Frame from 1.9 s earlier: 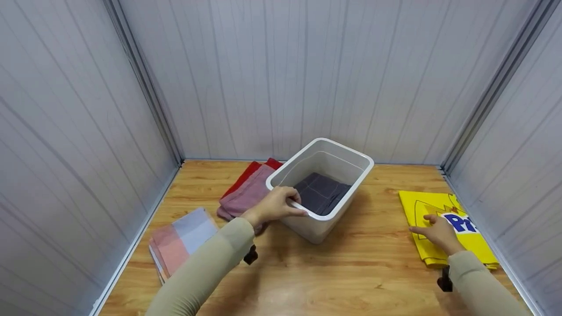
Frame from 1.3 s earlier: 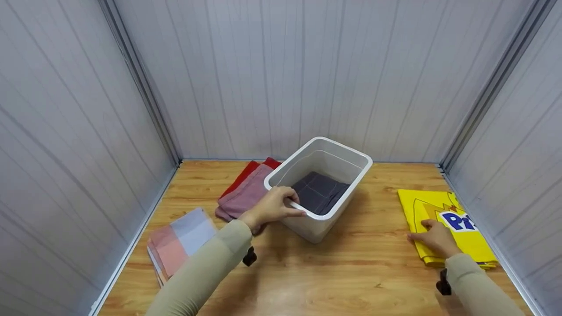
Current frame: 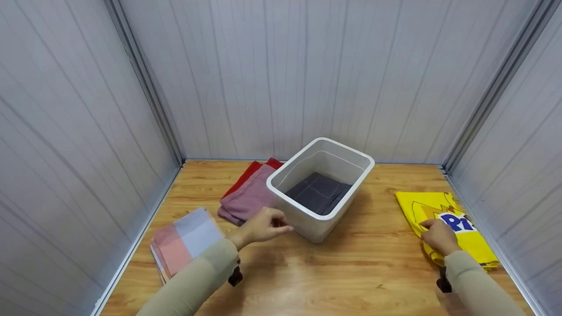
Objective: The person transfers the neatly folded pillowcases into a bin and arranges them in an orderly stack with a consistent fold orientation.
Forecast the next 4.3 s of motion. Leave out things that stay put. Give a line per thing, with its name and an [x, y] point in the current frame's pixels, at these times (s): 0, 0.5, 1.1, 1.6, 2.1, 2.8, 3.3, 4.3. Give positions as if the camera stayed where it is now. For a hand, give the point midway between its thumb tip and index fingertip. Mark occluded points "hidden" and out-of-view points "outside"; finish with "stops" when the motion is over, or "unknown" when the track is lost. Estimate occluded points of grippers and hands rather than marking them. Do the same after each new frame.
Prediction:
yellow printed pillowcase: [444, 226] [432, 229] [417, 231] [399, 233] [397, 236] [398, 237] [398, 237] [385, 243]
left hand: [287, 227] [300, 249] [316, 259] [335, 263] [350, 261] [365, 250] [370, 246] [359, 235]
right hand: [420, 229] [411, 232] [399, 234] [381, 238] [384, 227] [409, 220] [419, 228] [399, 245]

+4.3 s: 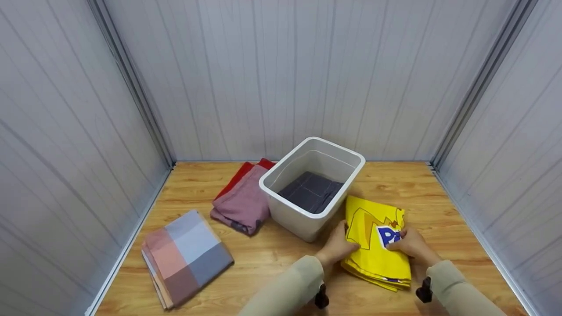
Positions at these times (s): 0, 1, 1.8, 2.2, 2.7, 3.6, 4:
yellow printed pillowcase: [377, 240] [372, 246] [364, 256] [359, 255] [353, 243] [347, 231] [345, 217]
left hand: [352, 232] [349, 237] [344, 238] [337, 239] [324, 235] [327, 222] [318, 205]
right hand: [390, 241] [387, 221] [379, 222] [378, 223] [373, 212] [371, 213] [372, 205]

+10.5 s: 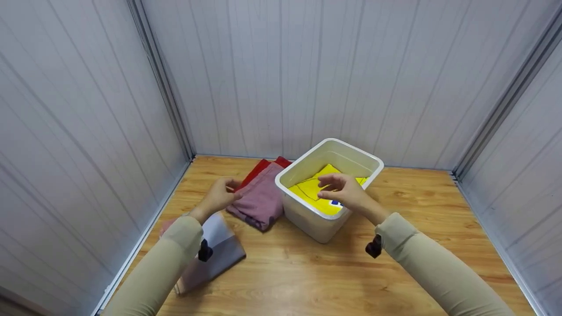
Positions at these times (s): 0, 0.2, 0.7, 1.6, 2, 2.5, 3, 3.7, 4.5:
pink and blue checked pillowcase: [208, 248] [208, 248] [208, 248] [208, 248] [205, 244] [205, 244] [210, 246] [238, 249] [259, 240]
left hand: [239, 188] [237, 195] [237, 219] [233, 244] [232, 244] [228, 244] [232, 235] [254, 225] [269, 213]
right hand: [315, 186] [311, 195] [307, 208] stops

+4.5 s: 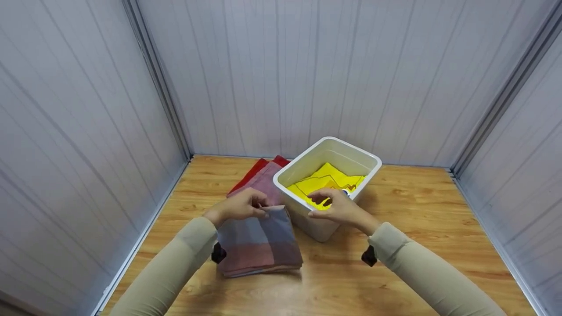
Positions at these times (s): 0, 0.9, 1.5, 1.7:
pink and blue checked pillowcase: [257, 241] [276, 224] [282, 219] [290, 218]
left hand: [267, 213] [269, 194] [266, 189] [266, 190]

